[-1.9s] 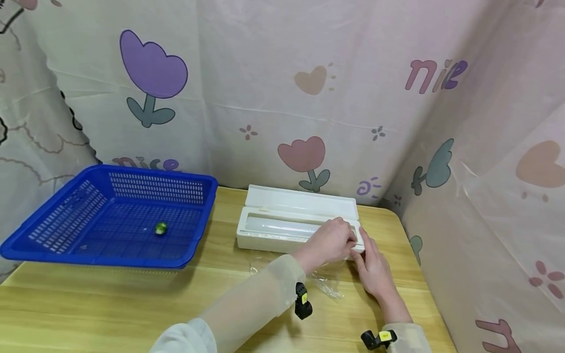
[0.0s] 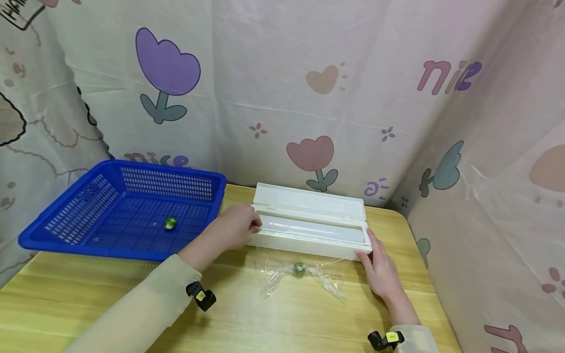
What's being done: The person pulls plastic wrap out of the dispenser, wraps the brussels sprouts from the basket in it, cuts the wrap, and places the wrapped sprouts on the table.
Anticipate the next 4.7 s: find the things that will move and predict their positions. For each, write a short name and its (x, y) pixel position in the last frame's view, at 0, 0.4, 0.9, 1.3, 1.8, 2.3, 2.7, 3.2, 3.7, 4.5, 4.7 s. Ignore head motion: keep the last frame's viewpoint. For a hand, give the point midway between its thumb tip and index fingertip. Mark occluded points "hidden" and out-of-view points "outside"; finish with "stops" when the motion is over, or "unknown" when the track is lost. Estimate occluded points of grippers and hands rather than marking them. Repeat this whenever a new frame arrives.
left hand: (254, 232) (248, 232) (248, 230) (260, 236) (259, 238) (255, 247) (252, 262) (248, 287) (246, 297) (293, 274) (297, 271)
right hand: (361, 241) (360, 241) (361, 241) (354, 247) (355, 254) (355, 263) (356, 276) (352, 296) (346, 302) (307, 273) (297, 272)

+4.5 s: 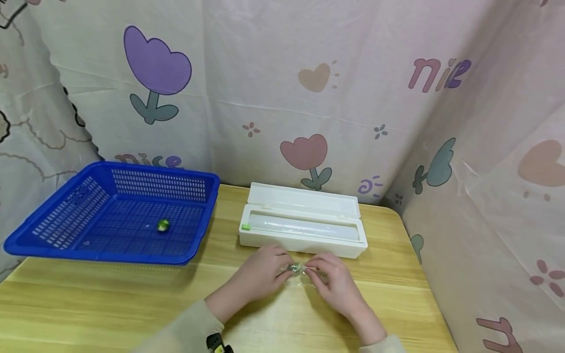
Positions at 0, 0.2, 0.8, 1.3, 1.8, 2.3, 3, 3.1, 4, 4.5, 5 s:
brussels sprout: (297, 269) (294, 267) (292, 265) (293, 272) (293, 274) (291, 273) (290, 276) (289, 279) hidden hidden hidden
sheet of clear plastic wrap: (299, 275) (296, 273) (293, 267) (293, 273) (293, 275) (291, 275) (294, 279) (293, 285) (287, 262) stops
right hand: (303, 272) (293, 271) (287, 269) (288, 275) (284, 280) stops

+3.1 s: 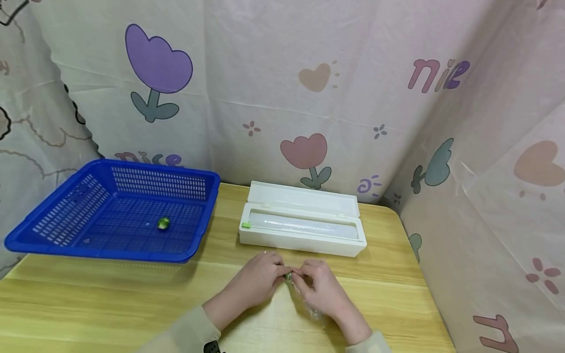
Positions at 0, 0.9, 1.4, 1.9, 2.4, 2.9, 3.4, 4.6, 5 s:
sheet of clear plastic wrap: (293, 282) (287, 260) (288, 261) (288, 264) (279, 271) (286, 273) stops

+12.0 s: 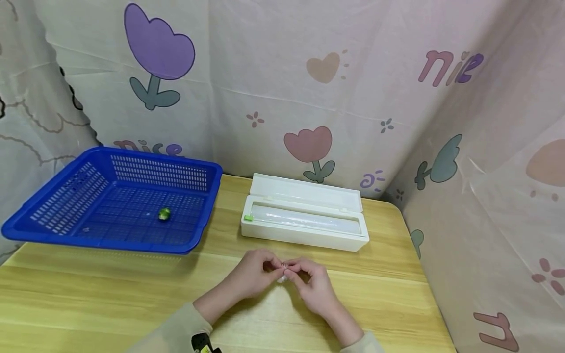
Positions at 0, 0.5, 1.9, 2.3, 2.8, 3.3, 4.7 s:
brussels sprout: (282, 277) (281, 280) (280, 277) (281, 273) (280, 276) (281, 276) (286, 263)
sheet of clear plastic wrap: (282, 276) (281, 279) (280, 276) (281, 272) (280, 275) (281, 275) (286, 263)
left hand: (279, 276) (275, 278) (275, 275) (273, 276) (274, 276) (274, 275) (279, 263)

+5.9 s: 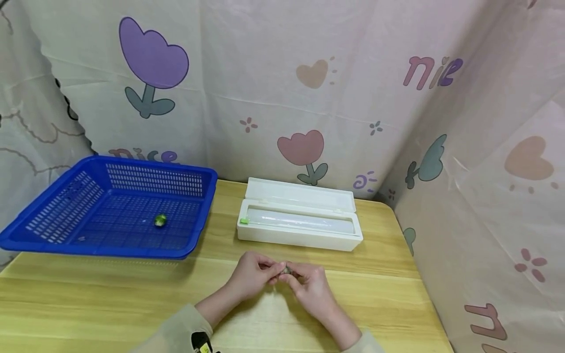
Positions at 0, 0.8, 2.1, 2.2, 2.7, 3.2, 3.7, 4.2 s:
brussels sprout: (286, 270) (330, 261) (386, 264) stops
sheet of clear plastic wrap: (286, 270) (330, 261) (386, 264) stops
left hand: (278, 270) (268, 268) (260, 275) (259, 275) (256, 274) (255, 261) (257, 227) (260, 215)
right hand: (271, 274) (324, 265) (388, 264) (389, 264) (391, 263) (395, 252) (359, 234) (329, 226)

